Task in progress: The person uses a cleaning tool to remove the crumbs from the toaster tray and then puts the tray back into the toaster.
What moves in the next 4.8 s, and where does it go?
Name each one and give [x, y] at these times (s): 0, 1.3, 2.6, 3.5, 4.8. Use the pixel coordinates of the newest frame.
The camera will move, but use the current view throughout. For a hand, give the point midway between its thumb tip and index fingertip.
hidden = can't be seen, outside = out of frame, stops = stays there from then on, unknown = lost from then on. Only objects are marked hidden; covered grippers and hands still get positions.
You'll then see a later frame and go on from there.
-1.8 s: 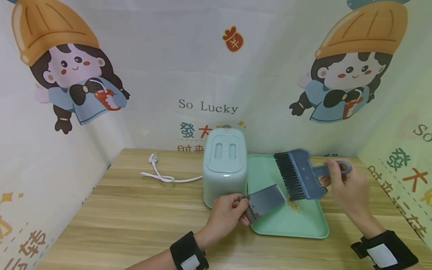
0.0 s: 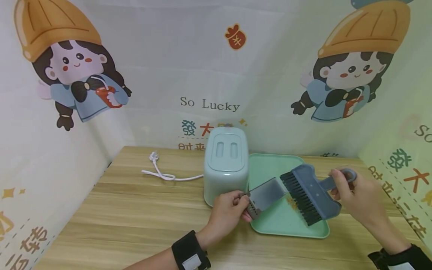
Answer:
blue brush with black bristles: [315, 193] [319, 199] [300, 173] [301, 174] [353, 159]
right hand: [318, 170] [320, 169] [312, 147] [312, 149] [368, 159]

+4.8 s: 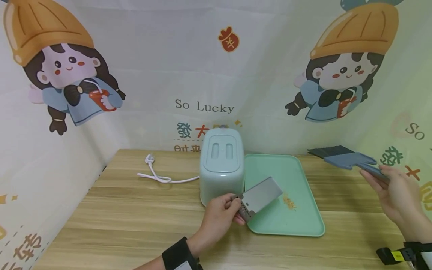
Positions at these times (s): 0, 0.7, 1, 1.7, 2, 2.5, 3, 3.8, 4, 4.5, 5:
blue brush with black bristles: [347, 159] [345, 177] [343, 180] [341, 188] stops
metal crumb tray with gray handle: [261, 198] [261, 197] [261, 197] [260, 198] [261, 197] [261, 198] [262, 198] [264, 193] [265, 192] [282, 188] [269, 211]
left hand: [235, 196] [236, 196] [235, 196] [235, 196] [235, 196] [236, 196] [236, 196] [242, 196] [244, 197] [228, 182] [198, 143]
right hand: [362, 159] [355, 177] [351, 183] [344, 197] [341, 199] [342, 200] [336, 195] [258, 197] [257, 196] [275, 192] [264, 215]

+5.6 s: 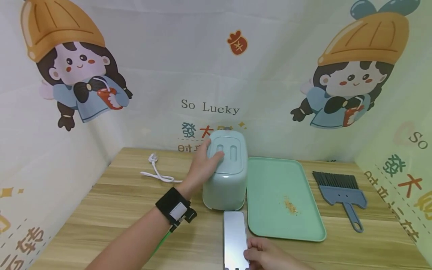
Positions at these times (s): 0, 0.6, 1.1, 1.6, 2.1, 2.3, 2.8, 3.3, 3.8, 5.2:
metal crumb tray with gray handle: [235, 243] [225, 239] [224, 234] [223, 229] [224, 227] [222, 225] [221, 221] [221, 218] stops
left hand: [211, 143] [209, 145] [210, 145] [209, 145] [209, 145] [209, 145] [209, 145] [209, 145] [209, 144] [207, 198]
right hand: [238, 245] [226, 239] [224, 229] [223, 221] [224, 218] [222, 217] [222, 215] [223, 210] [224, 211] [234, 199]

